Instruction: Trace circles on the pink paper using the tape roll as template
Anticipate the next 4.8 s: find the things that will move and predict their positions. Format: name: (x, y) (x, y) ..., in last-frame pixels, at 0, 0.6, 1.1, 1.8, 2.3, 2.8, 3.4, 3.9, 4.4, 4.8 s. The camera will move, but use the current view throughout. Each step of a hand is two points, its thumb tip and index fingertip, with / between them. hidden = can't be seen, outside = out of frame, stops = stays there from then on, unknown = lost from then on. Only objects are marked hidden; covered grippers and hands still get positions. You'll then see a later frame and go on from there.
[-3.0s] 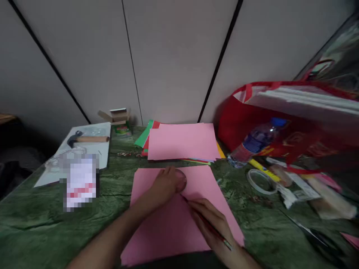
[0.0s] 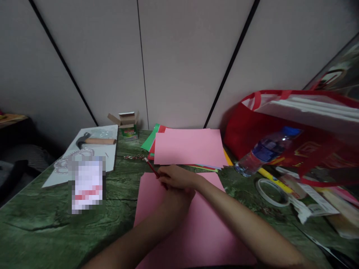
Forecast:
red pencil: (156, 173) (163, 165) (183, 156) (246, 197) (245, 208) (248, 208) stops
thin tape roll: hidden hidden (183, 186) (184, 185) (184, 185) (211, 183) (209, 182) (211, 182) stops
left hand: (190, 196)/(192, 191) (182, 197)/(190, 187) (183, 196)/(189, 188) (178, 196)/(187, 191) (182, 192)/(186, 192) (208, 202)/(212, 198) (205, 201)/(212, 201) (207, 204)/(214, 203) (208, 204)/(213, 202) (225, 215)/(232, 210)
right hand: (161, 180)/(162, 184) (164, 167)/(165, 169) (182, 157)/(183, 160) (245, 196)/(241, 201) (248, 206)/(241, 209) (252, 205)/(243, 207) (250, 203)/(242, 204) (251, 202)/(243, 206) stops

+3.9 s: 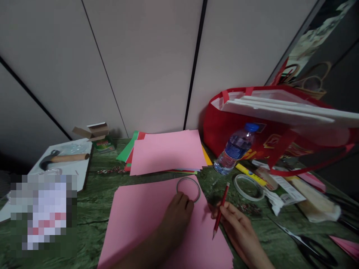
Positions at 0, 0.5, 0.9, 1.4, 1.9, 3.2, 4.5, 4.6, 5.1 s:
red pencil: (220, 211) (220, 212) (222, 211) (212, 195) (208, 166) (178, 162) (217, 181) (219, 183) (223, 207)
left hand: (185, 215)/(192, 211) (187, 214)/(191, 211) (199, 226)/(206, 219) (188, 209)/(191, 208) (199, 214)/(200, 196) (205, 228)/(200, 195) (193, 201)/(201, 198) (192, 198)/(200, 198) (190, 197)/(195, 194)
right hand: (222, 208)/(217, 213) (221, 208)/(217, 212) (222, 208)/(218, 213) (212, 190)/(208, 194) (207, 166)/(208, 167) (176, 165)/(173, 162) (213, 181)/(214, 179) (214, 183)/(214, 181) (212, 204)/(212, 199)

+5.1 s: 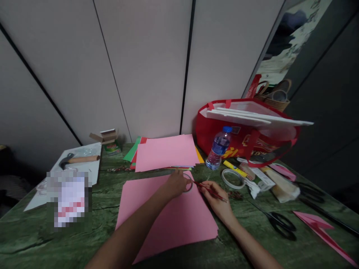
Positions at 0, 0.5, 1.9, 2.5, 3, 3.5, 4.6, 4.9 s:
red pencil: (210, 191) (207, 208) (207, 166) (167, 173) (166, 169) (221, 187) (222, 230) (222, 229)
thin tape roll: (185, 183) (185, 183) (186, 183) (185, 184) (183, 185) (184, 182) (194, 212) (194, 212)
left hand: (185, 186)/(189, 184) (187, 184)/(187, 184) (188, 183)/(187, 185) (188, 190)/(188, 185) (189, 189)/(189, 180) (187, 193)/(187, 193) (194, 229)/(194, 227) (195, 228)/(194, 226)
right hand: (201, 188)/(202, 186) (201, 204)/(195, 200) (199, 165)/(200, 167) (167, 175)/(166, 175) (165, 169)/(164, 170) (211, 182)/(206, 178) (209, 234)/(210, 224) (209, 235)/(211, 223)

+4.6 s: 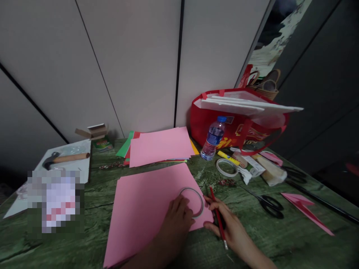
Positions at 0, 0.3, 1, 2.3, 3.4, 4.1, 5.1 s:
red pencil: (218, 217) (218, 217) (218, 218) (198, 173) (199, 173) (226, 196) (231, 253)
left hand: (191, 219)/(191, 217) (193, 218)/(192, 216) (195, 221)/(191, 219) (193, 218)/(191, 218) (195, 218)/(188, 211) (198, 212)/(197, 201) (197, 209)/(196, 203)
right hand: (206, 223)/(207, 213) (206, 223)/(207, 212) (207, 224)/(206, 213) (192, 173)/(192, 181) (193, 173)/(196, 181) (216, 195)/(212, 202) (214, 242)/(206, 238)

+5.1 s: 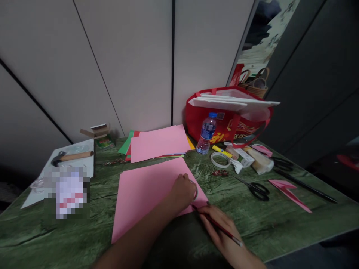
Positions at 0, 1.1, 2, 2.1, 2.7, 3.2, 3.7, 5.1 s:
red pencil: (218, 225) (221, 227) (200, 231) (203, 231) (203, 161) (170, 177) (173, 167) (177, 162)
thin tape roll: (190, 191) (189, 192) (190, 192) (190, 192) (188, 192) (187, 192) (186, 189) (159, 197)
left hand: (192, 195)/(191, 190) (192, 202)/(191, 192) (191, 196)/(194, 186) (192, 196)/(194, 186) (190, 197)/(192, 190) (195, 207)/(194, 186) (193, 198)/(194, 187) (148, 213)/(155, 212)
right hand: (204, 218)/(197, 215) (208, 221)/(200, 219) (195, 223)/(186, 218) (197, 225)/(187, 220) (202, 161)/(200, 162) (168, 178)/(170, 179) (171, 167)/(173, 170) (173, 161)/(177, 166)

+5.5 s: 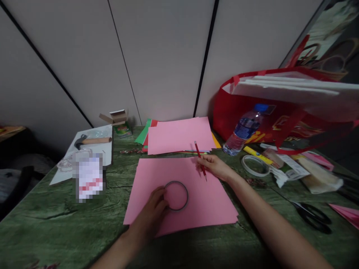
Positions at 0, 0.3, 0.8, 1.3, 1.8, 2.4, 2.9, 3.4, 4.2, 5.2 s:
red pencil: (201, 161) (199, 161) (206, 154) (209, 153) (193, 175) (189, 162) (178, 163) (177, 165) (209, 177) (216, 206)
thin tape roll: (176, 196) (175, 196) (180, 195) (180, 195) (180, 196) (179, 197) (179, 197) (180, 198) (180, 198) (183, 203)
left hand: (165, 206)/(170, 207) (167, 209)/(171, 208) (169, 222)/(170, 201) (159, 210)/(155, 185) (170, 217)/(180, 208) (167, 215)/(176, 208) (167, 213)/(175, 206) (164, 211)/(174, 202) (171, 205)/(177, 195) (180, 205)/(184, 196)
right hand: (197, 159)/(200, 166) (195, 160)/(202, 167) (200, 152)/(206, 161) (203, 149)/(207, 158) (187, 170)/(192, 177) (183, 162)/(184, 168) (173, 166)/(175, 170) (174, 167)/(176, 172) (201, 178)/(201, 183) (208, 204)/(201, 202)

